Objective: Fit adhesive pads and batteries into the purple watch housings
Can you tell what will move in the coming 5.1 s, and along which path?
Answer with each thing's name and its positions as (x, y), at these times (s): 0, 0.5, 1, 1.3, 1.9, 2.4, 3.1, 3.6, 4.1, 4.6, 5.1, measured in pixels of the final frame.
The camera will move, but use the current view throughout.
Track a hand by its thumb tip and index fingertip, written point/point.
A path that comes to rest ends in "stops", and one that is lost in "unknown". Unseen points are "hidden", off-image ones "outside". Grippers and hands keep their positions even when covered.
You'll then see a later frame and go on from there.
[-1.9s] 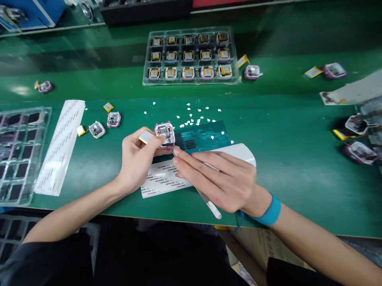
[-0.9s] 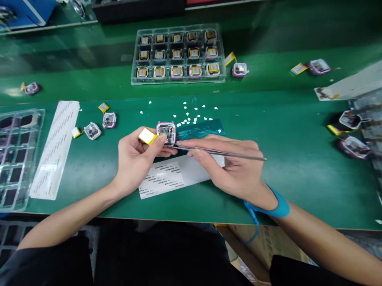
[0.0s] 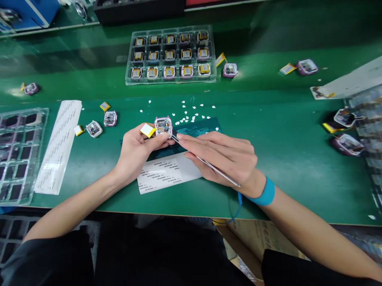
purple watch housing with battery: (163, 127) (122, 100) (86, 76) stops
purple watch housing with battery: (230, 70) (230, 70) (222, 68) (213, 69) (167, 150) (165, 151) (174, 165) (168, 156) stops
metal tweezers: (206, 163) (206, 187) (211, 184) (223, 204) (193, 170) (193, 170) (193, 179) (196, 163) (191, 165) (191, 169) (198, 159)
left hand: (174, 135)/(165, 135) (123, 66)/(114, 72) (218, 72)/(222, 64) (206, 70)/(204, 74) (174, 149)/(167, 143) (167, 153)/(171, 147) (178, 166)/(183, 165) (177, 154)/(174, 147) (178, 155)/(174, 149) (179, 154)/(170, 148) (174, 157)/(168, 156)
right hand: (187, 153)/(173, 148) (183, 165)/(180, 154) (182, 164)/(179, 152) (197, 181)/(182, 160) (180, 153)/(177, 147) (193, 151)/(177, 150) (191, 158)/(180, 152) (199, 140)/(180, 135) (193, 149)/(178, 143) (191, 151)/(179, 150) (187, 159)/(172, 149)

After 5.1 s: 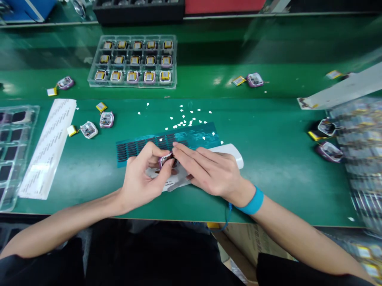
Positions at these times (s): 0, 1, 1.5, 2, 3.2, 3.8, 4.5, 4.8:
purple watch housing with battery: (167, 160) (168, 154) (167, 154) (165, 151) (173, 155) (170, 156) (176, 156) (177, 156)
metal tweezers: (195, 163) (214, 140) (196, 145) (201, 139) (207, 137) (211, 143) (210, 126) (208, 137)
left hand: (171, 161)/(165, 160) (173, 149)/(170, 148) (172, 150)/(168, 151) (172, 148)/(167, 147) (179, 166)/(180, 146) (174, 158)/(179, 148) (174, 156)/(182, 156) (175, 157)/(181, 156)
right hand: (185, 163)/(170, 152) (207, 122)/(192, 152) (177, 151)/(181, 162) (184, 142)/(185, 154) (188, 133)/(181, 148) (187, 144)/(178, 156) (192, 126)/(192, 142) (188, 135)/(188, 149)

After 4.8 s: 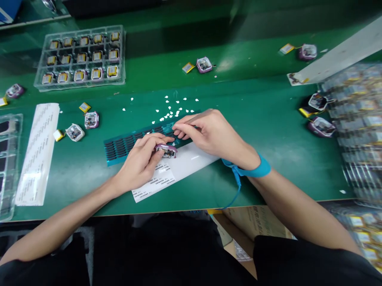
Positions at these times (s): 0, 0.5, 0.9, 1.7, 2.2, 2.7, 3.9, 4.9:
purple watch housing with battery: (165, 150) (140, 143) (133, 127) (134, 137) (136, 135) (132, 132) (81, 80) (81, 80)
purple watch housing with battery: (204, 64) (204, 64) (204, 64) (204, 64) (204, 64) (204, 64) (204, 64) (166, 68)
metal tweezers: (192, 127) (194, 130) (198, 148) (182, 183) (180, 179) (190, 176) (179, 151) hidden
left hand: (163, 151)/(169, 149) (137, 141)/(146, 143) (133, 127)/(141, 129) (146, 138)/(131, 147) (147, 135)/(139, 141) (148, 138)/(139, 133) unknown
right hand: (171, 127)/(175, 141) (176, 128)/(164, 120) (173, 139)/(160, 130) (158, 166)/(152, 155) (157, 164)/(151, 153) (162, 160)/(150, 153) (169, 137)/(160, 128) (175, 145)/(171, 135)

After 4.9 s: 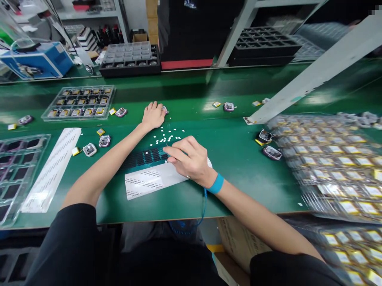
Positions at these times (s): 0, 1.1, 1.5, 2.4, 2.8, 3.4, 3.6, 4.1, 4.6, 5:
purple watch housing with battery: (164, 110) (145, 162) (143, 163) (144, 164) (146, 164) (144, 163) (145, 162) (146, 164) (147, 163) (148, 160)
metal tweezers: hidden (162, 177) (164, 170) (167, 161) (163, 174) (168, 168) (169, 155) (175, 145) (169, 152) (175, 141)
left hand: (164, 110)/(164, 108) (151, 164)/(156, 158) (153, 162)/(153, 161) (153, 162)/(152, 161) (153, 162)/(151, 161) (152, 165)/(149, 166) (153, 167)/(153, 164) (152, 168)/(154, 169) (151, 167)/(154, 167) (154, 167)/(157, 161)
right hand: (165, 157)/(164, 152) (159, 165)/(155, 164) (159, 163)/(155, 161) (168, 153)/(155, 146) (167, 164)/(156, 162) (157, 165)/(152, 160) (152, 163)/(152, 164) (166, 139)/(166, 159) (159, 150)/(161, 166) (166, 139)/(162, 153)

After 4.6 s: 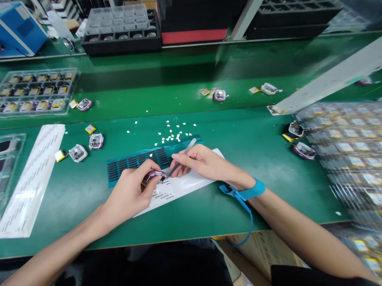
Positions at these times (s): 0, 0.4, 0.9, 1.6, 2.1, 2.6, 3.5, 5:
purple watch housing with battery: (155, 177) (157, 175) (160, 178) (160, 179) (159, 179) (164, 174) (140, 151) (149, 161)
metal tweezers: (181, 157) (193, 146) (186, 157) (185, 156) (185, 161) (193, 141) (205, 167) (185, 214)
left hand: (158, 176)/(160, 175) (162, 178)/(164, 167) (169, 187)/(171, 168) (170, 187)/(174, 171) (164, 181)/(172, 175) (159, 173)/(169, 170) (141, 153)/(146, 156) (154, 161)/(144, 168)
right hand: (168, 156)/(170, 173) (180, 144)/(173, 161) (171, 157)/(167, 181) (170, 156)/(164, 179) (174, 160)/(171, 183) (181, 144)/(180, 158) (183, 155)/(169, 146) (163, 192)/(154, 184)

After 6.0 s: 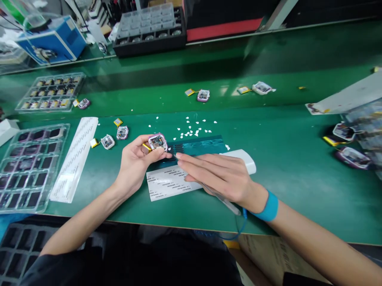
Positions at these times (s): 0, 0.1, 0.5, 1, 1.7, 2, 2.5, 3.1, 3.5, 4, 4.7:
purple watch housing with battery: (158, 143) (160, 137) (151, 124) (140, 106) stops
purple watch housing with battery: (203, 95) (203, 95) (203, 95) (191, 98) (175, 161) (175, 163) (176, 169) stops
metal tweezers: (220, 198) (215, 195) (206, 192) (204, 185) (202, 176) (202, 176) (206, 174) (206, 161) (201, 178) (191, 183) (214, 160)
left hand: (169, 148)/(160, 139) (166, 139)/(156, 129) (165, 95)/(166, 92) (190, 93)/(186, 94) (182, 158)/(179, 154) (180, 161)/(180, 155) (184, 167)/(186, 165) (184, 167)/(185, 165) (184, 167)/(183, 161) (184, 170)/(182, 163) (186, 172)/(186, 168)
right hand: (186, 174)/(176, 166) (185, 175)/(179, 166) (182, 177)/(178, 165) (212, 162)/(191, 152) (192, 163)/(183, 158) (195, 163)/(182, 161) (200, 160)/(184, 160) (214, 151)/(192, 140) (203, 162)/(185, 157) (199, 169)/(181, 160) (199, 156)/(193, 168)

